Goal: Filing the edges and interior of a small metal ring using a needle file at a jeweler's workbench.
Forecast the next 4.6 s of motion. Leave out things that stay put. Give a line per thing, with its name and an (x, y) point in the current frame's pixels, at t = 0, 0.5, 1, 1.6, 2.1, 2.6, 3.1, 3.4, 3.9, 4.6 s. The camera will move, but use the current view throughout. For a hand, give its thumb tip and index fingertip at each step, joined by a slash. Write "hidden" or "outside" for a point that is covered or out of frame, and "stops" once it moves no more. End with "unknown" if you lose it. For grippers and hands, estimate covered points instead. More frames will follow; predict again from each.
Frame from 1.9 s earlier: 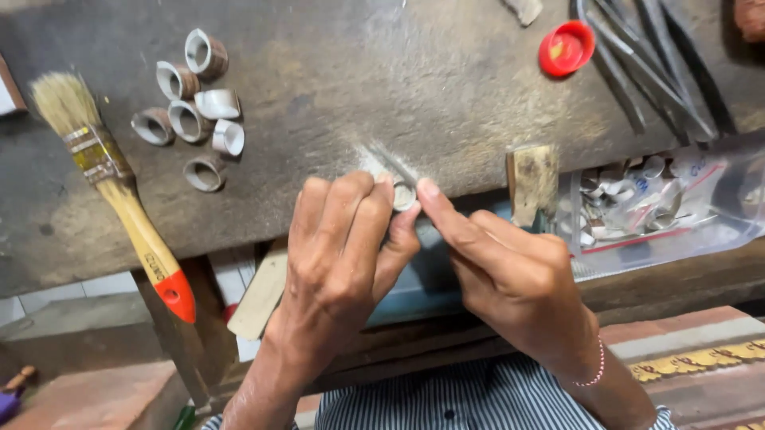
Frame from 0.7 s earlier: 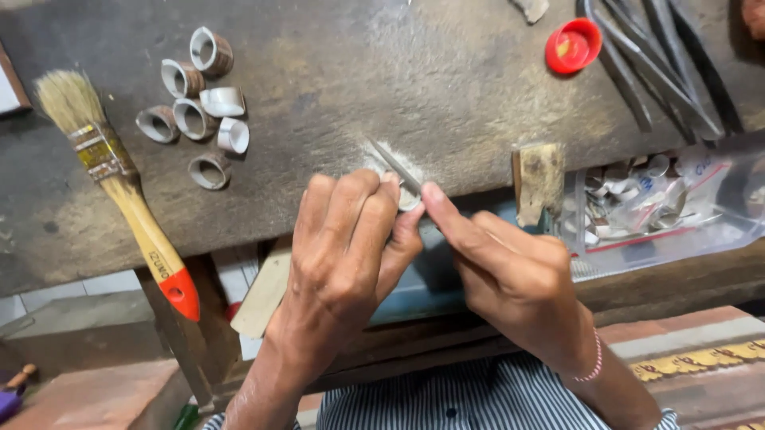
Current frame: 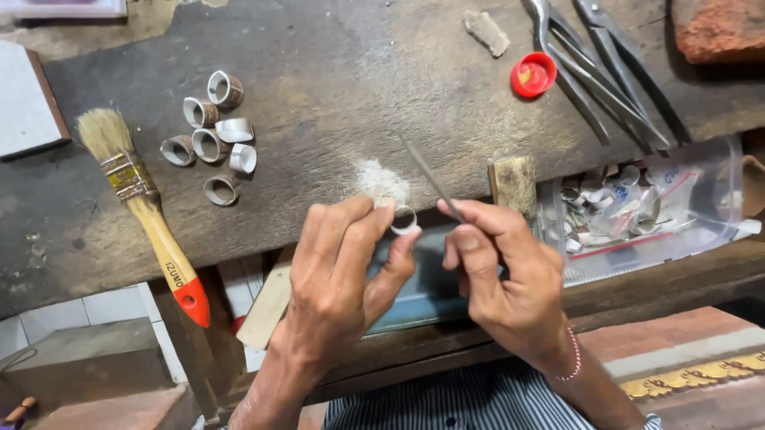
small silver ring: (404, 220) (433, 239) (438, 242) (441, 242) (439, 242) (453, 250) (441, 242) (439, 241) (393, 230) (383, 227)
needle file with red handle: (435, 184) (440, 195) (441, 196) (460, 206) (459, 210) (472, 189) (464, 193) (446, 208) (446, 207) (477, 202)
left hand: (411, 233)/(392, 213) (445, 251)/(418, 231) (451, 254)/(421, 230) (440, 267)/(430, 226) (438, 267)/(431, 221) (453, 271)/(445, 264) (444, 266)/(429, 228) (443, 263)/(436, 221) (407, 253)/(390, 208) (395, 256)/(377, 207)
right hand: (463, 232)/(452, 199) (460, 240)/(454, 228) (461, 240)/(455, 229) (466, 249)/(461, 240) (468, 251)/(464, 244) (477, 236)/(469, 224) (473, 236)/(462, 220) (464, 242)/(459, 224) (469, 262)/(477, 226) (475, 262)/(479, 221)

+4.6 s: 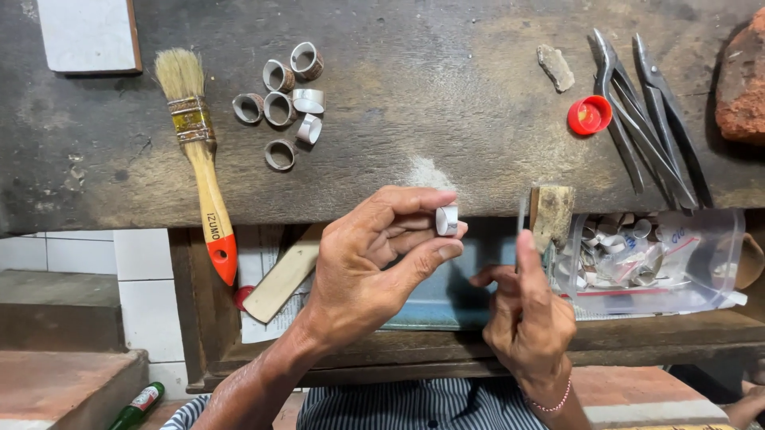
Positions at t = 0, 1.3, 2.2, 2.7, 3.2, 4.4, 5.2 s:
small silver ring: (447, 221) (453, 215) (494, 266) stops
needle file with red handle: (521, 220) (494, 204) (518, 243) (524, 246) (524, 252) (526, 268) (525, 266)
left hand: (453, 251)/(447, 201) (450, 245)/(445, 209) (488, 270)/(503, 269) (482, 262)/(498, 275) (483, 258)/(494, 281) (488, 273)/(508, 245) (492, 282)/(508, 245)
right hand: (506, 276)/(522, 238) (486, 268)/(503, 232) (524, 274)/(515, 248) (509, 274)/(512, 253) (510, 275)/(516, 256) (492, 279)/(514, 280) (496, 280)/(515, 279)

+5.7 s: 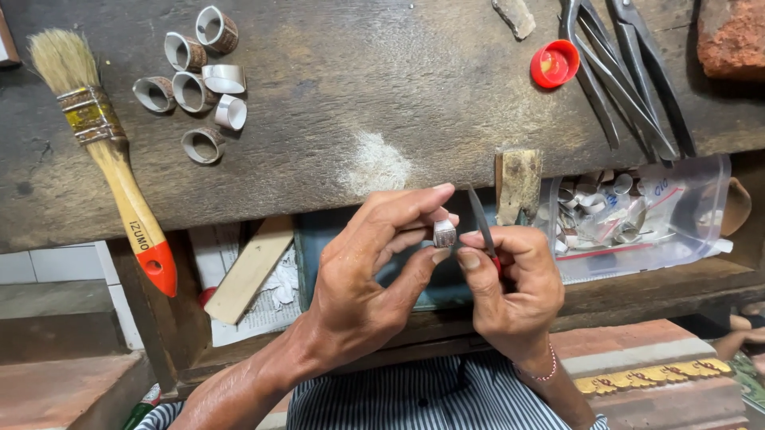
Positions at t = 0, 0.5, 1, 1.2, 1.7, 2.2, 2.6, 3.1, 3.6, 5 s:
small silver ring: (443, 233) (443, 241) (453, 239) (453, 239) (450, 237) (450, 238) (450, 239) (450, 240) (411, 211) (389, 175)
needle file with red handle: (483, 226) (476, 230) (491, 229) (494, 228) (489, 228) (484, 227) (483, 226) (482, 227) (473, 211) (424, 198)
left hand: (437, 250)/(441, 195) (431, 247)/(440, 188) (450, 260)/(445, 186) (450, 261)/(442, 187) (450, 261)/(442, 188) (457, 261)/(441, 189) (458, 257)/(439, 192) (459, 257)/(442, 195) (406, 223)/(409, 185) (393, 185)/(376, 158)
right hand: (471, 251)/(476, 241) (462, 253)/(468, 246) (473, 253)/(479, 246) (472, 253)/(479, 246) (471, 252)/(478, 245) (469, 252)/(474, 247) (468, 251)/(474, 247) (468, 252)/(474, 246) (483, 250)/(467, 225) (471, 242)/(453, 209)

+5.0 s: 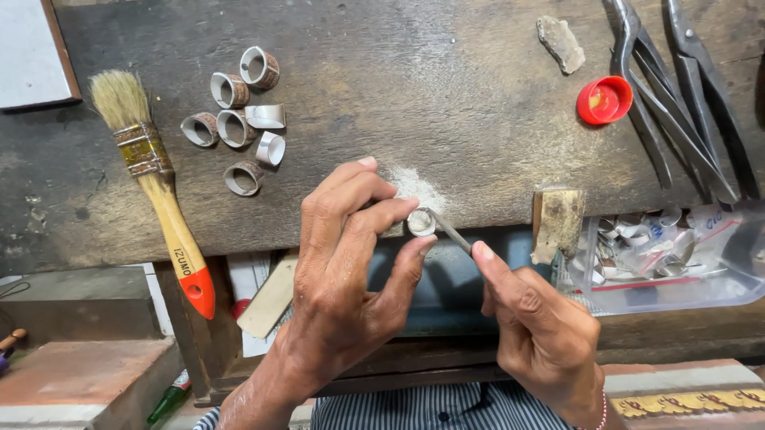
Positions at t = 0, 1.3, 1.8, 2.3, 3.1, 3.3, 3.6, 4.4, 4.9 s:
needle file with red handle: (454, 235) (447, 232) (443, 239) (416, 213) (439, 212) (443, 236) (420, 214) (436, 208) (417, 207)
left hand: (425, 233)/(409, 205) (422, 230)/(401, 207) (415, 231)/(406, 214) (404, 230)/(402, 225) stops
right hand: (502, 284)/(484, 250) (497, 284)/(475, 245) (499, 292)/(472, 255) (478, 261)/(447, 231) (490, 272)/(465, 239) (499, 287)/(476, 253) (483, 263)/(450, 234) (500, 267)/(470, 234) (481, 261)/(450, 228)

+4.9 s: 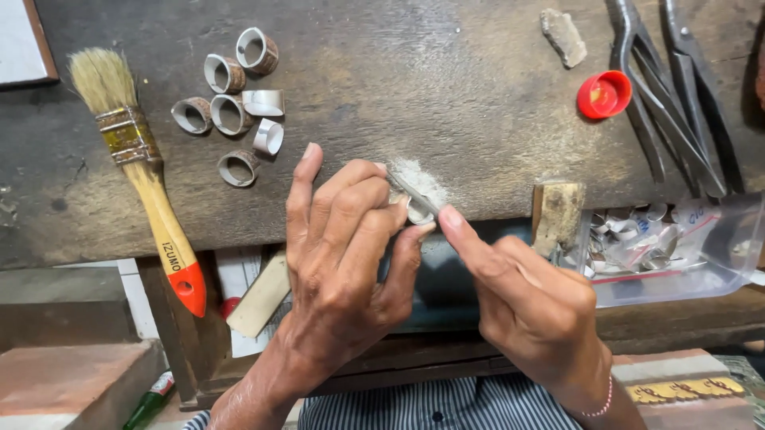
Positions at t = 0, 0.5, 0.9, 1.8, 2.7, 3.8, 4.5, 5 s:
needle file with red handle: (420, 198) (425, 205) (449, 230) (418, 196) (456, 224) (439, 226) (445, 206) (444, 224)
left hand: (414, 219)/(407, 220) (415, 219)/(404, 226) (416, 222)/(402, 226) (417, 219)/(406, 224) (419, 222)/(402, 225) (417, 216)/(403, 221) (430, 231)/(413, 206) (431, 218)/(417, 211)
right hand: (483, 252)/(453, 219) (492, 257)/(459, 227) (507, 286)/(485, 252) (479, 251)/(452, 218) (509, 275)/(487, 244) (496, 268)/(466, 238) (498, 262)/(477, 226) (499, 270)/(472, 241)

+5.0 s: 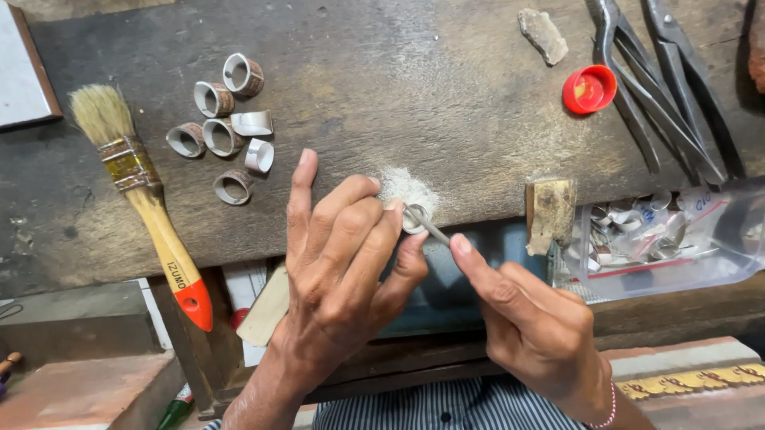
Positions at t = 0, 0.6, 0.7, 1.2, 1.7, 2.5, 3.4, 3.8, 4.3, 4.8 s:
small silver ring: (414, 219) (417, 221) (416, 219) (415, 220) (415, 223) (466, 274) (477, 273) stops
needle file with red handle: (433, 229) (413, 200) (410, 187) (410, 190) (415, 200) (492, 251) (501, 264) (489, 261) (557, 240) (506, 270)
left hand: (415, 226)/(401, 220) (414, 227)/(403, 220) (415, 224)/(405, 221) (410, 223)/(406, 220) (410, 224)/(404, 225) (471, 299)/(449, 271) (468, 301)/(482, 257) (470, 304)/(478, 260) (472, 301)/(480, 251) (476, 307)/(485, 254)
right hand: (490, 272)/(460, 245) (472, 257)/(443, 224) (473, 245)/(446, 210) (474, 249)/(445, 212) (477, 263)/(450, 226) (487, 281)/(488, 252) (483, 292)/(499, 272) (498, 283)/(494, 268) (536, 271)/(526, 255) (493, 287)/(502, 268)

